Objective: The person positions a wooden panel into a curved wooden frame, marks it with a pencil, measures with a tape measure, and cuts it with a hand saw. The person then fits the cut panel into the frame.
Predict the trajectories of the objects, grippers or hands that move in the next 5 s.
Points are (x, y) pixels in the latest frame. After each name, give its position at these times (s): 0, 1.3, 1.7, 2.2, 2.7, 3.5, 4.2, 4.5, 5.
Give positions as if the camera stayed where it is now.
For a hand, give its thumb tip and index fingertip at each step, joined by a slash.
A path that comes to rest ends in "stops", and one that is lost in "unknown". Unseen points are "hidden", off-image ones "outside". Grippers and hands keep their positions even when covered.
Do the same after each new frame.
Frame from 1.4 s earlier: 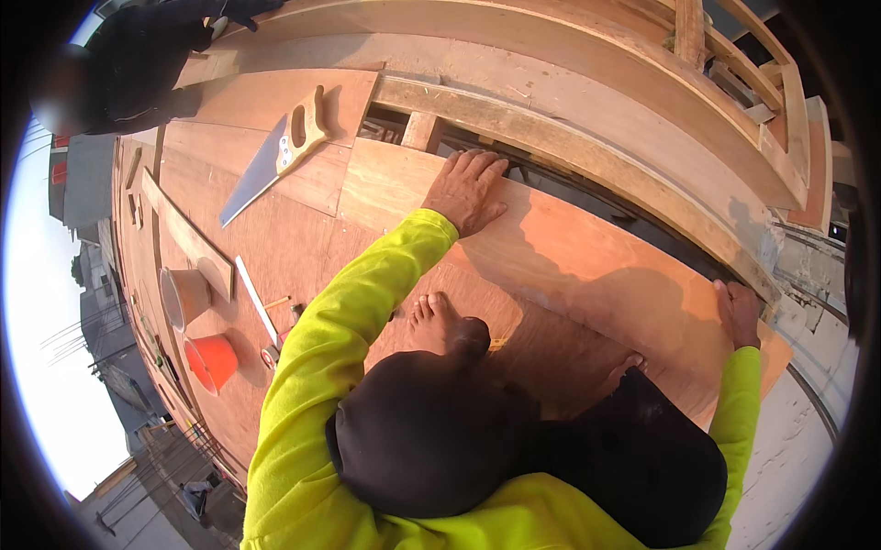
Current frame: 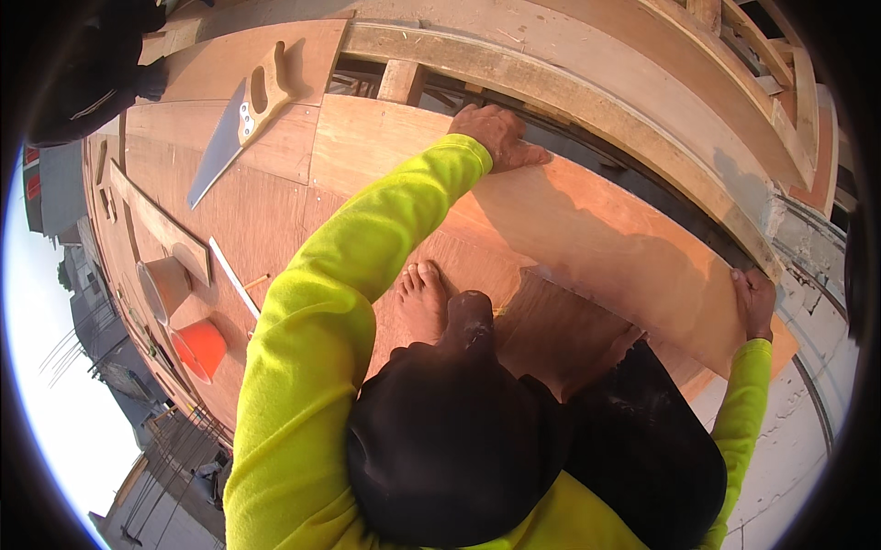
long plywood panel: (571, 227) (535, 212) (549, 212) (548, 217) (524, 206) (548, 208) stops
left hand: (549, 158)/(511, 136) (546, 165)/(537, 146) (552, 170)/(540, 142) (546, 168)/(536, 141) (530, 155)/(521, 135) (552, 163)/(535, 134) (555, 156)/(552, 135) (552, 163)/(549, 141) (546, 164)/(539, 149)
right hand: (734, 269)/(746, 288) (563, 195)/(590, 157) (551, 186)/(588, 164) (542, 180)/(584, 169) (540, 181)/(583, 167) (546, 177)/(585, 163) (552, 184)/(581, 162) (563, 183)/(580, 161) (558, 180)/(577, 164)

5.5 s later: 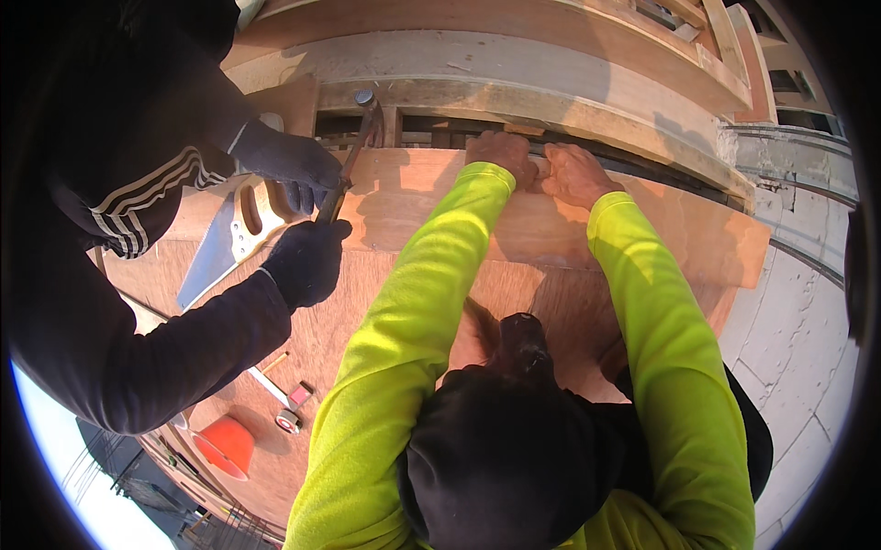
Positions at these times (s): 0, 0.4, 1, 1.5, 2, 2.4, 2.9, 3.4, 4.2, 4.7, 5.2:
long plywood panel: (537, 217) (532, 217) (532, 222) (537, 220) (534, 219) (536, 218) (535, 222) (544, 232) (517, 283) (509, 306) (452, 152)
left hand: (526, 171)/(515, 161) (523, 156)/(514, 148) (525, 169)/(516, 158) (534, 169)/(519, 153) (534, 170)/(516, 148) (534, 171)/(515, 147) (538, 174)/(516, 153) (551, 183)/(528, 160) (541, 293)/(498, 248) (535, 325)/(507, 287) (556, 67)/(522, 35)
right hand: (541, 183)/(549, 161) (534, 185)/(546, 162) (534, 179)/(545, 156) (542, 180)/(546, 160) (549, 181)/(543, 158) (547, 176)/(548, 163) (535, 189)/(552, 169) (550, 204)/(567, 176) (568, 302)/(580, 271) (586, 327)/(577, 302) (608, 70)/(589, 37)

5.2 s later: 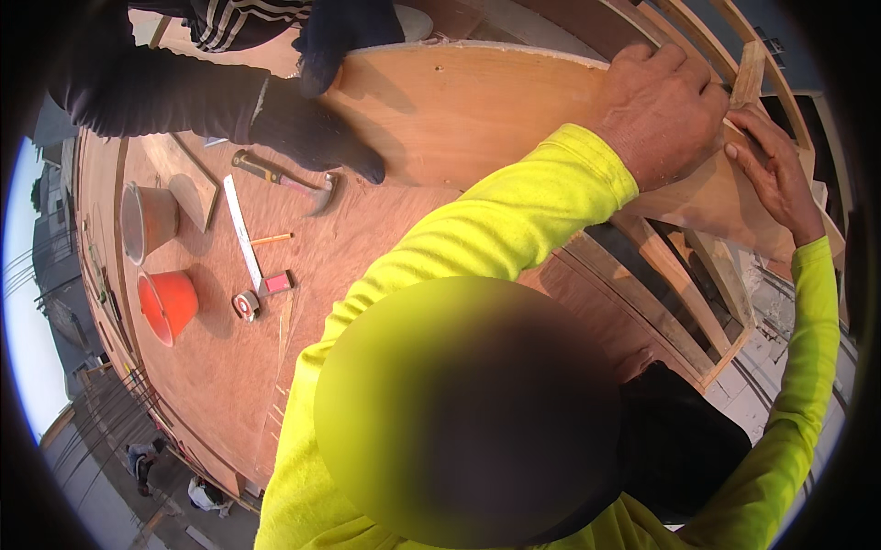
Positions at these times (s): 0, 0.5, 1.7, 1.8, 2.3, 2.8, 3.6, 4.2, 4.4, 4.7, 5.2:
long plywood panel: (606, 137) (673, 137) (679, 83) (674, 90) (664, 138) (681, 129) stops
claw hammer: (289, 180) (289, 180) (288, 186) (288, 184) (270, 226) (481, 188) (547, 142) (464, 157) (407, 155) (409, 148) (424, 152)
left hand: (711, 135)/(702, 101) (406, 164)/(370, 161) (323, 207)/(303, 195) (333, 206)/(314, 190) (248, 255)/(244, 230) (394, 156)/(404, 157) (412, 172)/(399, 146) (406, 163)/(398, 146) (410, 162)/(400, 142) (414, 164)/(401, 146) (421, 240)/(397, 220)
right hand: (727, 160)/(726, 131) (779, 168)/(778, 169) (749, 121)/(749, 116) (737, 124)/(742, 127) (673, 116)/(673, 103) (536, 226)/(537, 189) (572, 172)/(574, 165) (524, 187)/(534, 177) (490, 195)/(495, 174) (475, 181)/(482, 164) (472, 173)/(488, 162)

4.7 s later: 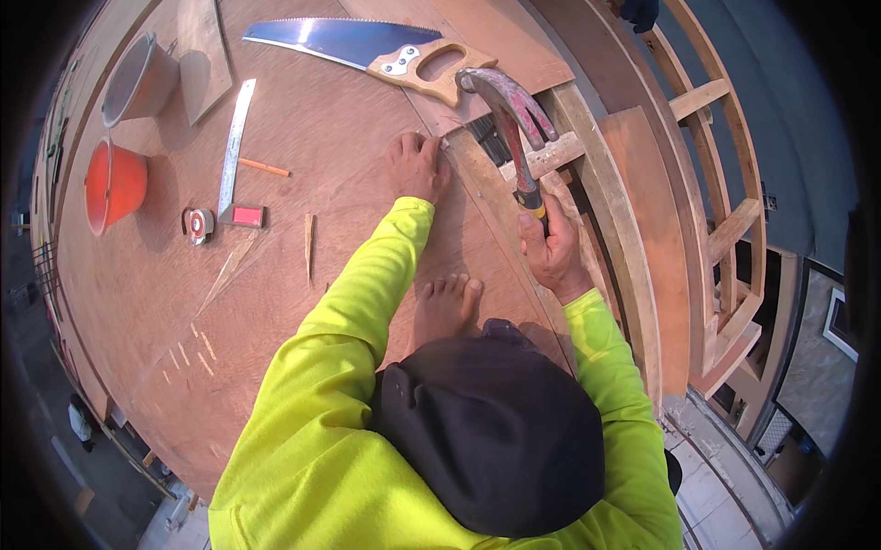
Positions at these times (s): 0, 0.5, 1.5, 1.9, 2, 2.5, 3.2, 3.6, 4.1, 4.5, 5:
long plywood panel: (658, 241) (658, 241) (658, 241) (658, 241) (658, 241) (658, 241) (658, 241) (659, 243) (637, 243) (696, 175) (682, 144)
claw hammer: (520, 165) (500, 168) (565, 241) (416, 227) (376, 241) (321, 272) stops
left hand: (441, 164)/(439, 143) (412, 236)/(400, 208) (406, 238)/(396, 209) (330, 180)/(326, 167) (370, 153)/(372, 143) (442, 159)/(430, 148) (435, 149)/(418, 144) (426, 143)/(413, 143) (398, 151)/(390, 140) (504, 94)/(499, 77) outside
right hand: (516, 213)/(523, 200) (506, 202)/(519, 199) (534, 269)/(545, 251) (456, 268)/(465, 243) (428, 276)/(432, 249) (417, 281)/(410, 273) (427, 277)/(415, 261) (653, 235)/(668, 228) (663, 268)/(673, 265) (721, 260)/(728, 252) (762, 259)/(755, 253)

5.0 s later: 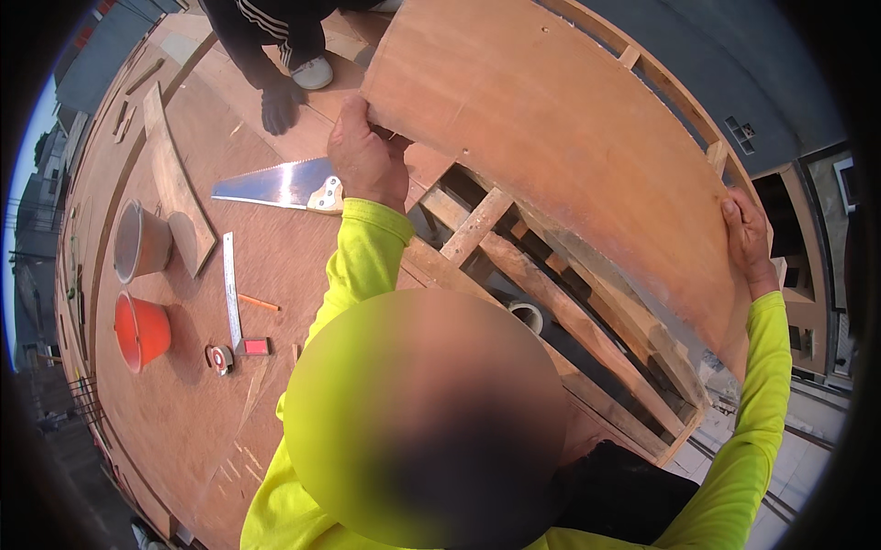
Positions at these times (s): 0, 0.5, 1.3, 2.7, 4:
long plywood panel: (592, 144) (563, 321) (541, 311) (571, 355) (542, 322)
left hand: (354, 94)/(382, 84) (401, 281)/(404, 276) (424, 288)/(397, 255) (447, 290)/(426, 236) (454, 275)/(413, 225)
right hand: (723, 204)/(716, 203) (630, 309)/(633, 312) (591, 306)/(595, 310) (596, 333)/(608, 317) (631, 383)/(643, 375)

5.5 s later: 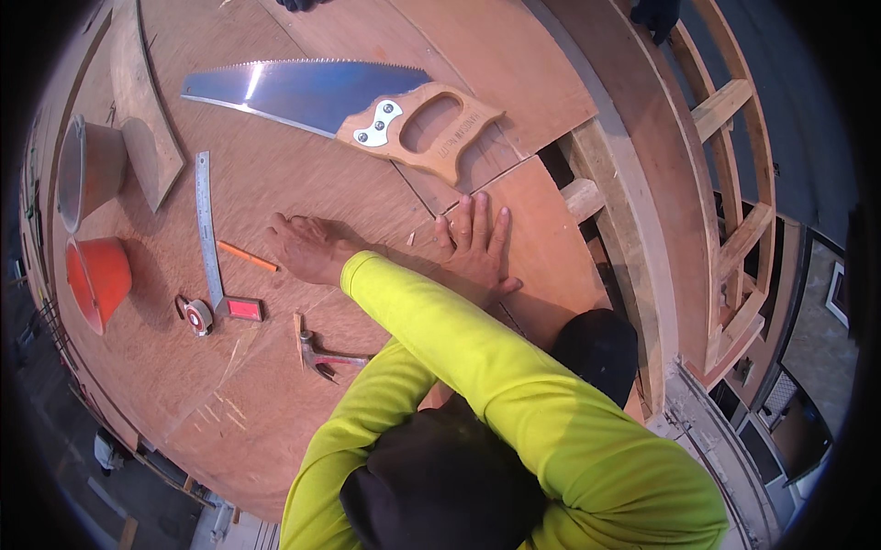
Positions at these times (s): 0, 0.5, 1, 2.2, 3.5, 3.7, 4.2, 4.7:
orange pencil: (248, 256) (238, 248) (393, 212) (571, 193) (566, 192) (566, 194) (668, 296) (612, 441)
left hand: (517, 285)/(502, 209) (525, 285)/(510, 211) (476, 230)/(473, 195) (511, 289)/(498, 211) (512, 291)/(502, 211) unknown
right hand: (282, 267)/(282, 245) (270, 269)/(266, 252) (418, 260)/(399, 243) (549, 193)/(553, 180) (534, 174)/(540, 172) (537, 177)/(544, 174) (650, 273)/(650, 267) (615, 422)/(621, 420)

